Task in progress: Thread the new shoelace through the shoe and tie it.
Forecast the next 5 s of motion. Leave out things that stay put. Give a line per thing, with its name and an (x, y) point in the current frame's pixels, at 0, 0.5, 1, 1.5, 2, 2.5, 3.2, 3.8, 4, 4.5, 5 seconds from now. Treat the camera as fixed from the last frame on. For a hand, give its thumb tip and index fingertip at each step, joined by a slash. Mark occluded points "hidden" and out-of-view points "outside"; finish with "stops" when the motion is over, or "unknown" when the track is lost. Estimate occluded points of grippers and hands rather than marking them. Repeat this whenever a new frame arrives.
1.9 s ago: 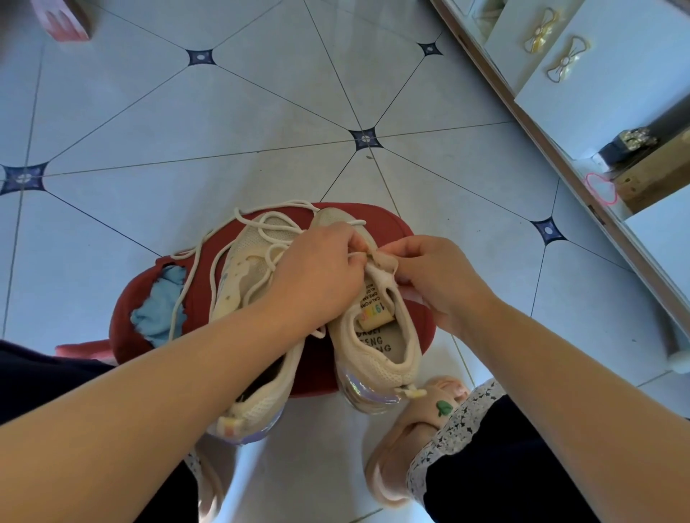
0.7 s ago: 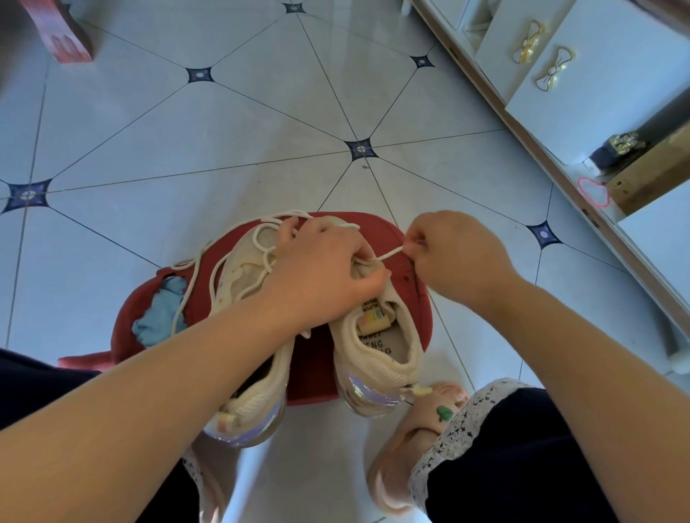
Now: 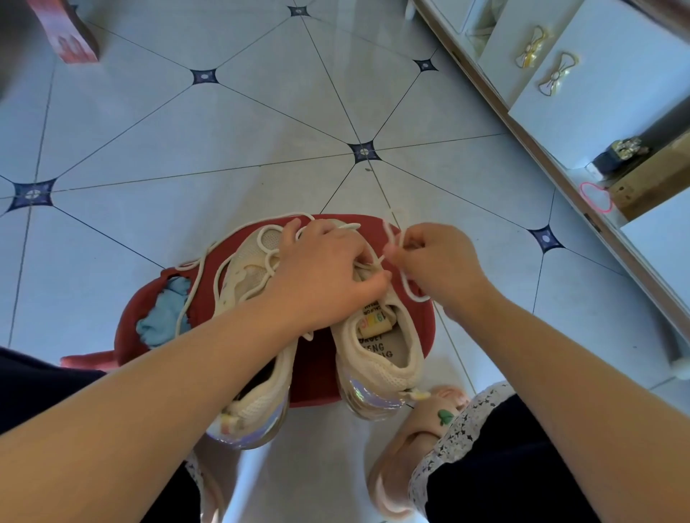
white shoelace: (392, 250) (384, 259) (411, 237) (384, 267) (419, 227) (376, 253) (351, 265) (335, 268) (333, 270) (332, 271) (331, 265)
left hand: (389, 268)/(373, 266) (386, 266)/(373, 263) (381, 272)/(374, 263) (383, 269)/(374, 265) (383, 274)/(374, 254) (378, 282)/(341, 227) (334, 265)/(334, 256) (333, 274)/(327, 254) (326, 275)/(317, 254) (328, 275)/(319, 251) (328, 284)/(324, 262)
right hand: (383, 244)/(393, 262) (369, 261)/(371, 259) (447, 198)/(445, 210) (363, 263)/(377, 274) (466, 178)/(471, 205) (371, 252)/(383, 236) (372, 239)/(356, 237) (334, 266)/(336, 248) (337, 277)/(337, 266) (336, 283)/(340, 271) (334, 282)/(320, 253)

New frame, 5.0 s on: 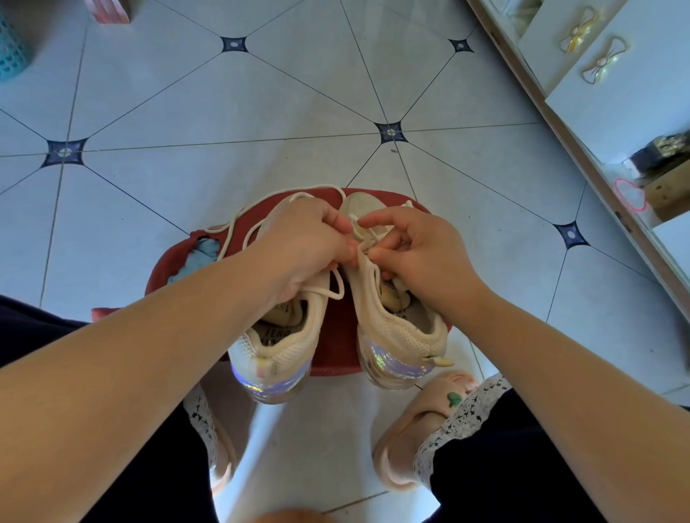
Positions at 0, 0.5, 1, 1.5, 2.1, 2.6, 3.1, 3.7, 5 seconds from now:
white shoelace: (363, 235) (363, 233) (370, 227) (347, 229) (342, 177) (364, 233) (341, 260) (329, 262) (331, 257)
left hand: (359, 254)/(358, 231) (363, 259)/(356, 236) (347, 224)/(353, 210) (298, 161)/(316, 140) (307, 97)/(314, 97) (353, 242)/(341, 247) (335, 298)/(339, 278) (321, 205)/(315, 218) (335, 132)/(355, 146)
right hand: (365, 253)/(354, 222) (364, 245)/(348, 208) (358, 255)/(376, 225) (367, 259)/(397, 218) (365, 257)/(390, 219) (362, 258)/(390, 221) (364, 259)/(389, 222) (324, 271)/(329, 277) (335, 302)/(334, 296)

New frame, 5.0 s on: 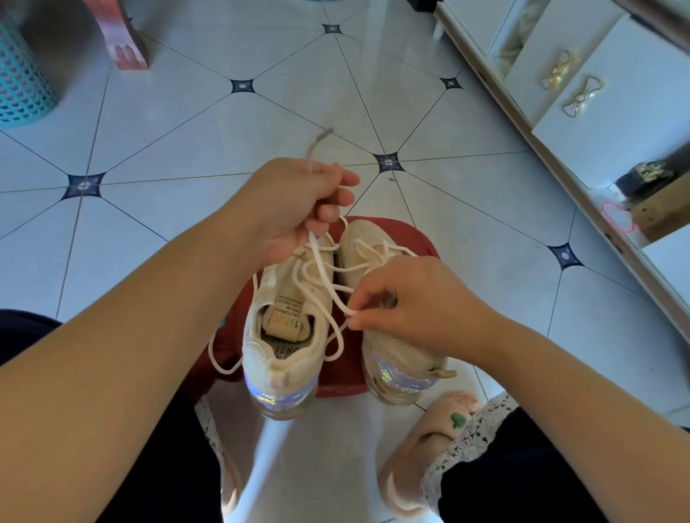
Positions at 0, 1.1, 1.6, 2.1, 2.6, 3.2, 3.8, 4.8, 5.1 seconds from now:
white shoelace: (336, 280) (362, 281) (385, 256) (396, 255) (389, 261) (402, 263) (406, 264) (436, 268) (415, 270)
left hand: (339, 171)/(356, 182) (385, 221)/(391, 225) (385, 243)/(388, 253) (399, 245)/(401, 248) (395, 258)/(395, 262) (398, 261)/(396, 266) (401, 263)/(401, 268) (420, 274)/(410, 261) (424, 273)/(409, 259)
right hand: (341, 322)/(340, 316) (375, 289)/(400, 259) (409, 265)/(405, 276) (404, 260)/(407, 273) (413, 269)/(403, 274) (412, 269)/(401, 272) (411, 275)/(397, 271) (529, 227)/(519, 211) (412, 266)/(409, 270)

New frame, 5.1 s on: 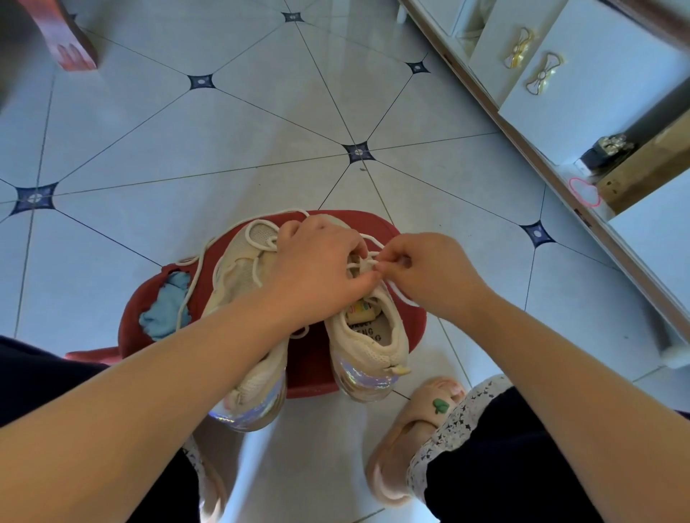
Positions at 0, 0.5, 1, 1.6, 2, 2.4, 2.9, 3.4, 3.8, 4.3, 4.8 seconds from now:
cream sneaker with iridescent heel: (360, 308) (361, 308) (361, 310) (357, 309) (354, 308) (354, 311) (354, 310) (353, 311) (352, 311) (353, 309) (336, 309)
white shoelace: (377, 261) (383, 248) (400, 249) (376, 252) (344, 254) (331, 256) (332, 255) (330, 262) (326, 259) (325, 255) (305, 241)
left hand: (385, 264)/(370, 250) (386, 268)/(371, 250) (387, 276)/(368, 240) (372, 299)/(337, 267) (338, 275)/(333, 269) (331, 273)/(334, 270) (335, 272)/(333, 276) (324, 277)/(328, 269) (322, 270)/(332, 271) (323, 256)/(321, 263) (265, 182)/(282, 187)
right hand: (374, 257)/(372, 261) (374, 245)/(386, 262) (407, 226)/(409, 233) (407, 232)/(396, 233) (369, 253)/(336, 241) (339, 259)/(332, 263) (333, 261)/(336, 251) (341, 263)/(329, 250) (334, 267)/(328, 254) (331, 271)/(321, 254) (314, 293)/(319, 253)

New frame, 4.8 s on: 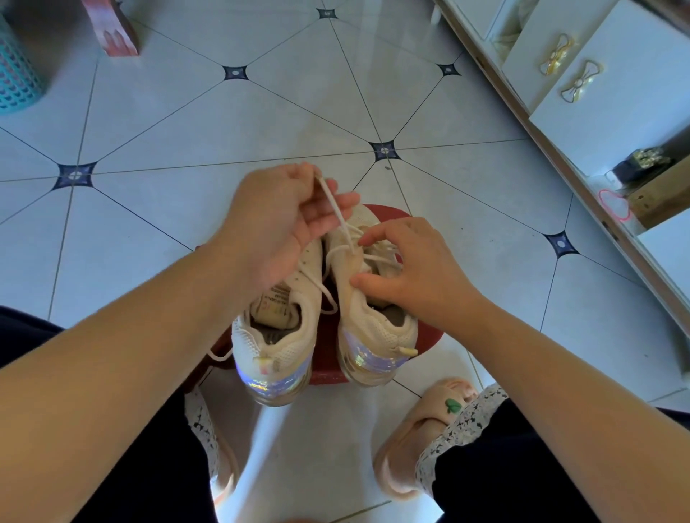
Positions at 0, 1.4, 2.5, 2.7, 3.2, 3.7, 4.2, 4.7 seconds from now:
white shoelace: (345, 229) (358, 255) (368, 230) (370, 230) (383, 233) (389, 238) stops
left hand: (311, 169)/(329, 174) (370, 230)/(352, 251) (372, 192)/(397, 173) (324, 196)/(356, 185) (367, 209)/(380, 209) (387, 235)/(389, 235) (382, 247)/(383, 254) (380, 253)/(379, 260)
right hand: (347, 280)/(355, 242) (349, 275)/(386, 212) (390, 202)/(382, 212) (429, 195)/(419, 202) (410, 220)/(411, 222) (375, 266)/(393, 257) (394, 260)/(390, 260) (391, 260)/(385, 256)

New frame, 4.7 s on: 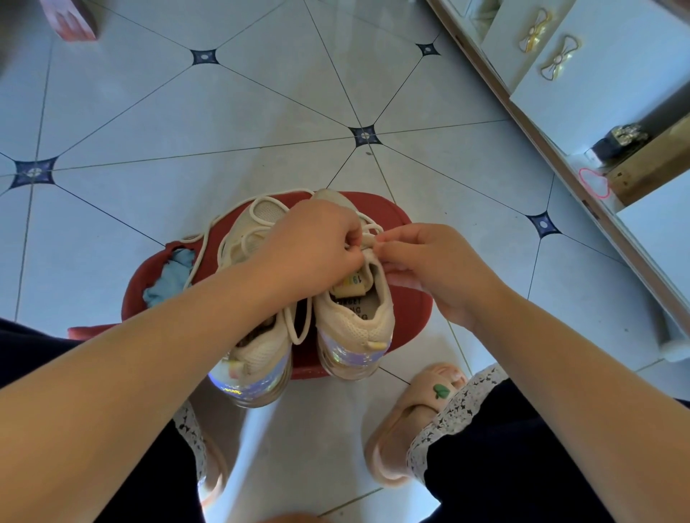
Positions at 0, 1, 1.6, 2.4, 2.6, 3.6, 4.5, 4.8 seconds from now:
white shoelace: (367, 232) (371, 234) (391, 237) (401, 227) (407, 221) (358, 239) (348, 240) (350, 239)
left hand: (358, 242)/(358, 250) (364, 231)/(374, 232) (380, 254)/(375, 235) (377, 258)/(367, 233) (377, 260)/(369, 234) (302, 209)/(318, 183) (325, 223)/(336, 216) (322, 226)/(330, 225)
right hand: (370, 249)/(364, 245) (366, 249)/(367, 251) (479, 195)/(474, 188) (474, 184)/(464, 191) (492, 160)/(484, 169) (378, 205)/(375, 241) (360, 229)/(351, 231) (367, 227)/(362, 231)

